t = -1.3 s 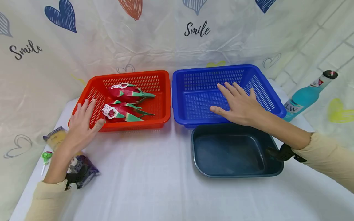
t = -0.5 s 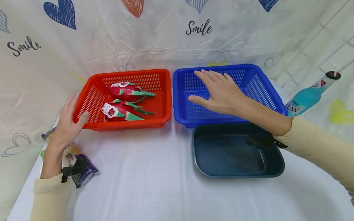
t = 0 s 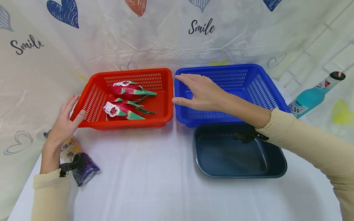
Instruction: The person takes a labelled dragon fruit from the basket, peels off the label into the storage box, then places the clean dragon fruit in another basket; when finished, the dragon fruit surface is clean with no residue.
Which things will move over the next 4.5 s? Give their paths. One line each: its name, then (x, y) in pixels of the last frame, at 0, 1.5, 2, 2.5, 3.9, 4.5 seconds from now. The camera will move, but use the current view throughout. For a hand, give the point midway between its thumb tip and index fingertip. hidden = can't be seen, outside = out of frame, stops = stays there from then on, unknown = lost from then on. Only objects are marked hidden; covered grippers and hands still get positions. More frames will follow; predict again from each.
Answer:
left hand: (84, 103) (86, 108) stops
right hand: (179, 88) (121, 96) (116, 101) (116, 106) stops

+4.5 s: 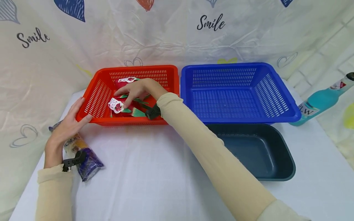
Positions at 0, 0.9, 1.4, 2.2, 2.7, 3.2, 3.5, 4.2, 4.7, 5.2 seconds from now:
right hand: (122, 101) (126, 100) (128, 100) (130, 99) (130, 100) (129, 99) (131, 99) (130, 98) (130, 98) (127, 95)

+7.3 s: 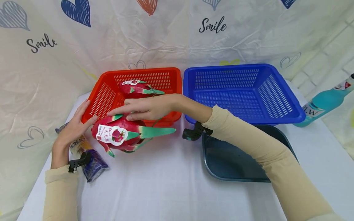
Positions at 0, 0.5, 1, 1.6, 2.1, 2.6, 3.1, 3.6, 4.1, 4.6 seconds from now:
red dragon fruit: (121, 134) (126, 162) (140, 164) (142, 160) (141, 157) (142, 157) (142, 158) (142, 154) (141, 157) (141, 157)
white printed fruit label: (112, 135) (119, 166) (132, 169) (135, 160) (134, 157) (134, 155) (136, 157) (135, 152) (136, 154) (133, 154)
left hand: (96, 108) (96, 108) (96, 108) (96, 108) (100, 111) (124, 148) (141, 155) stops
right hand: (122, 117) (128, 146) (140, 153) (143, 147) (143, 144) (150, 143) (154, 146) (155, 141) (147, 148) (136, 160)

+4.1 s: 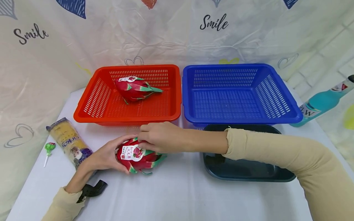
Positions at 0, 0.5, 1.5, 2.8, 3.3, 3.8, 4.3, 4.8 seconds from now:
right hand: (145, 147) (134, 159) (138, 154) (139, 151) (139, 154) (140, 155) stops

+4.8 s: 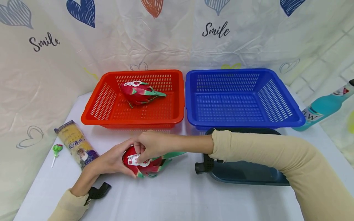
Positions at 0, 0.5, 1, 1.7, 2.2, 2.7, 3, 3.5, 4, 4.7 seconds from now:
white printed fruit label: (139, 160) (139, 161) (139, 160) (139, 159) (139, 159) (139, 158) (140, 157) (149, 161) (197, 155) (222, 151)
right hand: (143, 159) (141, 159) (143, 157) (142, 157) (143, 156) (143, 156) (143, 154) (152, 157) (199, 148) (223, 148)

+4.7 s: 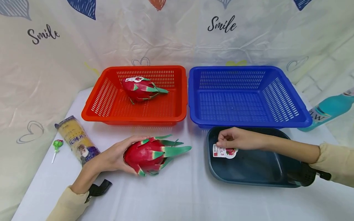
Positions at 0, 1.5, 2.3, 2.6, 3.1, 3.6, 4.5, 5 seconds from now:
right hand: (226, 148) (225, 147) (228, 150) (229, 148) (232, 148) (243, 142) (291, 104) (293, 107)

